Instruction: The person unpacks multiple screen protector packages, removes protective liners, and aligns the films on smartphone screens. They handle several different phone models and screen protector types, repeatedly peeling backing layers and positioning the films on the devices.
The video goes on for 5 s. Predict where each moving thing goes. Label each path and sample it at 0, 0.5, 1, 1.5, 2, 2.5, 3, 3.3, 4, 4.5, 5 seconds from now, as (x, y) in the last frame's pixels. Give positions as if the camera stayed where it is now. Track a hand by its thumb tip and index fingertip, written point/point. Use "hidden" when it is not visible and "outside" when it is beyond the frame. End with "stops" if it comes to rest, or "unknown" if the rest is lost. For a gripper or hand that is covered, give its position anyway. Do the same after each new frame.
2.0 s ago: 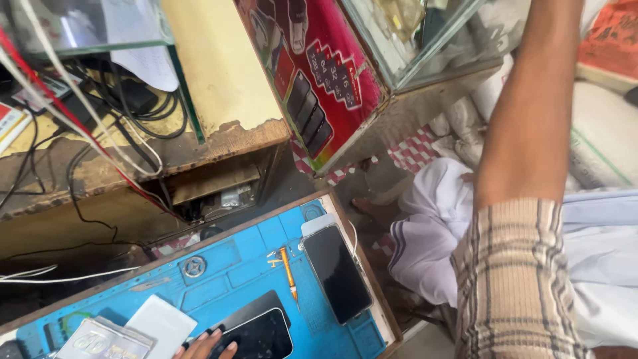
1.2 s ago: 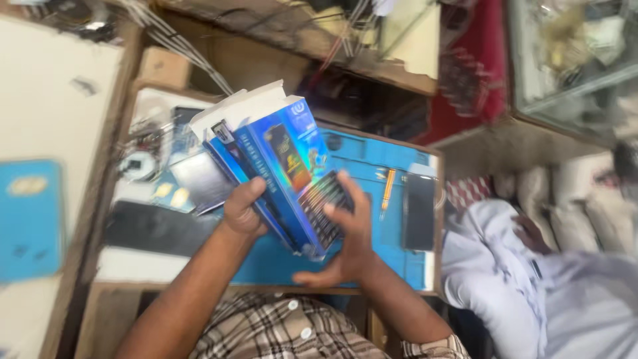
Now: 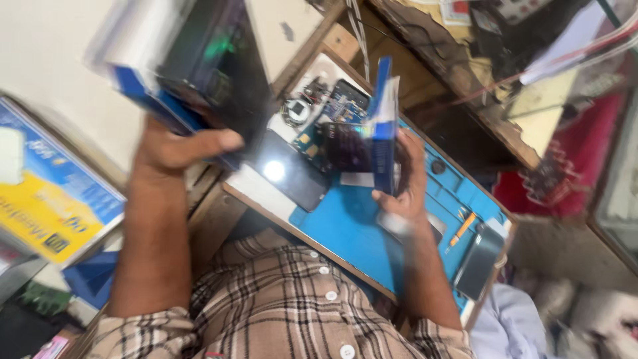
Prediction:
blue HD+ screen protector box: (386, 145) (363, 147) (333, 144) (412, 162) (387, 188) (411, 199) (380, 162) (419, 202) (375, 164) (356, 155) (327, 142)
blue HD+ screen protector box: (159, 100) (225, 115) (175, 118) (172, 130) (169, 140) (209, 118) stops
black holographic 6D glass box: (217, 70) (280, 103) (210, 104) (198, 97) (188, 90) (227, 72) stops
Meibo screen protector in white 6D sleeve: hidden hidden hidden hidden hidden hidden hidden hidden (417, 197) (403, 166) (419, 191)
left hand: (235, 142)/(224, 77) (271, 170)/(274, 104) (142, 59)/(165, 59) unknown
right hand: (374, 193)/(396, 133) (366, 191)/(382, 140) (335, 184)/(356, 122) (403, 188)/(446, 122) (368, 212)/(436, 145) (397, 240)/(407, 168) (391, 213)/(401, 191) (396, 209)/(379, 187) (413, 198)/(413, 189) (431, 170)/(425, 172) (476, 187)/(459, 196)

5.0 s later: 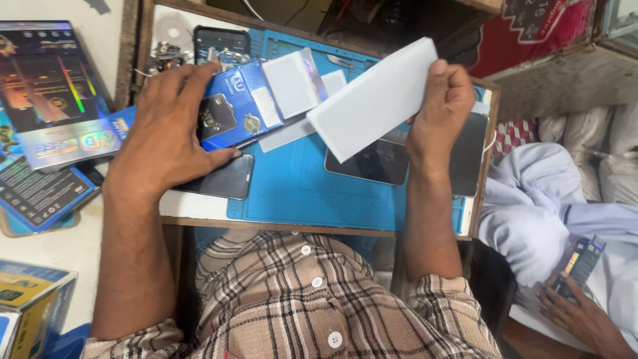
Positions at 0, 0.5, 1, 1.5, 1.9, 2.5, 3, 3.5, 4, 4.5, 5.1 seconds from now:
blue HD+ screen protector box: (214, 112) (186, 105) (186, 105) (186, 105) (186, 105) (180, 113) (237, 105) (226, 101) (226, 102) (210, 103) (206, 94)
Meibo screen protector in white 6D sleeve: (374, 100) (357, 139) (335, 118) (352, 127) (355, 142) (342, 163) (349, 87) (327, 90) (316, 88) hidden hidden
bunch of white-sleeved screen protectors: (291, 84) (291, 84) (291, 84) (291, 84) (291, 84) (291, 84) hidden hidden hidden (388, 77) (350, 85)
left hand: (231, 157)/(215, 64) (328, 216)/(311, 116) (320, 111)/(327, 89) (359, 156)/(359, 137) (359, 164)/(360, 143) (299, 136)/(290, 69) (279, 124)/(264, 57) (290, 130)/(277, 55) (291, 136)/(290, 62) (281, 137)/(267, 38) (344, 104)/(351, 90)
right hand: (439, 64)/(424, 84) (356, 149)/(384, 143) (377, 184)/(392, 153) (378, 175)/(390, 172) (391, 170)/(404, 159) (385, 141)/(392, 132) (390, 97)/(413, 75) (350, 99)/(357, 77) (311, 103)/(322, 70) (426, 85)/(421, 78) (355, 144)/(382, 105)

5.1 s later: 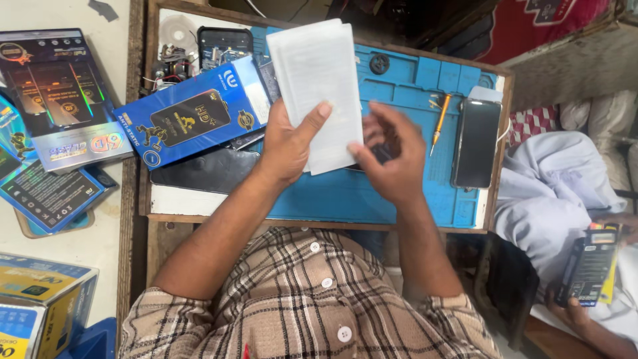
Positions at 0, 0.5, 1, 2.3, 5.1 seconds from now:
blue HD+ screen protector box: (194, 114) (194, 114) (194, 114) (187, 124) (222, 103)
bunch of white-sleeved screen protectors: (317, 95) (344, 111) (353, 128) (309, 106) hidden
left hand: (331, 105)/(338, 89) (345, 129)/(351, 114) (347, 133)/(363, 121) (264, 144)/(243, 64) unknown
right hand: (346, 145)/(372, 103) (345, 168)/(358, 166) (360, 147)/(415, 76) (343, 90)/(353, 53) (338, 80)/(347, 56)

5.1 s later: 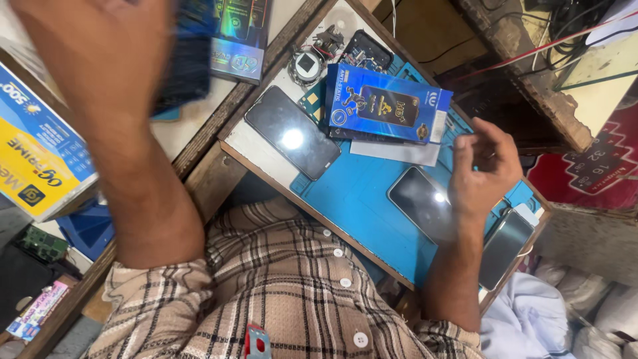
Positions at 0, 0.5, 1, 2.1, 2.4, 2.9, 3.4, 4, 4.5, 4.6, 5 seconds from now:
blue HD+ screen protector box: hidden (378, 161) (372, 153) (383, 189) (389, 187) (385, 185) (358, 165) (355, 132) (329, 55) (299, 97) (292, 90)
black HD+ screen protector with gold print: hidden hidden hidden (463, 146) (455, 185) (446, 187) (472, 221) (473, 180) (488, 156) (478, 157) (442, 193)
plain white protector sleeve: hidden hidden (412, 166) (435, 158) (438, 185) (430, 186) (455, 210) (452, 171) (383, 100) (369, 80) (341, 21)
right hand: (455, 133)/(472, 120) (374, 179)/(393, 160) (402, 191)/(397, 170) (435, 168)/(472, 157) (496, 194)/(486, 181) (473, 192)/(477, 186) (531, 225)/(527, 202) (483, 188)/(509, 165) (555, 163)/(577, 155) (550, 160)/(570, 154) (431, 156)/(430, 150)

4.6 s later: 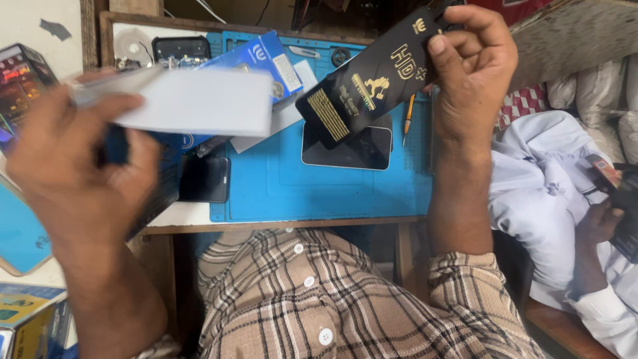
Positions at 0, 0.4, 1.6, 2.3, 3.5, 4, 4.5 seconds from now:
blue HD+ screen protector box: (145, 165) (166, 145) (155, 192) stops
black HD+ screen protector with gold print: (371, 82) (372, 133) (346, 153) stops
plain white protector sleeve: (194, 102) (152, 56) hidden hidden hidden hidden hidden
left hand: (130, 131)/(122, 110) (135, 86)/(108, 63) (312, 188)/(312, 161) (307, 180)/(306, 157) stops
right hand: (434, 39)/(453, 15) (338, 106)/(334, 101) (367, 177)/(373, 163) (366, 175)/(373, 162) (366, 178)/(375, 165) (369, 179)/(376, 166) (372, 179)/(376, 166)

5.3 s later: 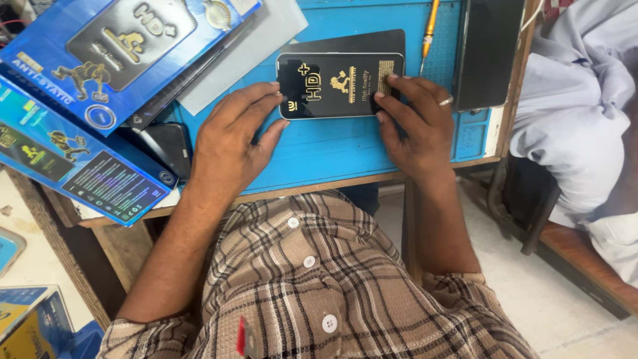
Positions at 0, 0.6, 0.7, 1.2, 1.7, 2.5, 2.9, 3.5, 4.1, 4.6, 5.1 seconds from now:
blue HD+ screen protector box: (72, 160) (72, 160) (72, 160) (72, 160) (72, 160) (72, 160) (72, 160) (72, 160) (72, 160) (72, 160) (56, 178)
black HD+ screen protector with gold print: (340, 86) (347, 80) (348, 79) (346, 78) (344, 80) (341, 82) (340, 81) (344, 81) (343, 81) (325, 84) (306, 98)
left hand: (286, 125)/(280, 99) (288, 123)/(284, 99) (289, 123)/(284, 98) (289, 123)/(282, 95) (289, 123)/(283, 96) (290, 124)/(282, 94) (292, 125)/(283, 94) (291, 124)/(284, 94) (290, 125)/(282, 95) (275, 165)/(262, 120) (50, 155)/(39, 150)
right hand: (381, 113)/(379, 97) (412, 100)/(410, 83) (411, 100)/(410, 81) (396, 112)/(408, 77) (397, 111)/(406, 79) (398, 112)/(406, 80) (399, 111)/(406, 81) (399, 112)/(407, 80) (398, 113)/(406, 81) (486, 98)/(476, 87) (350, 126)/(364, 69)

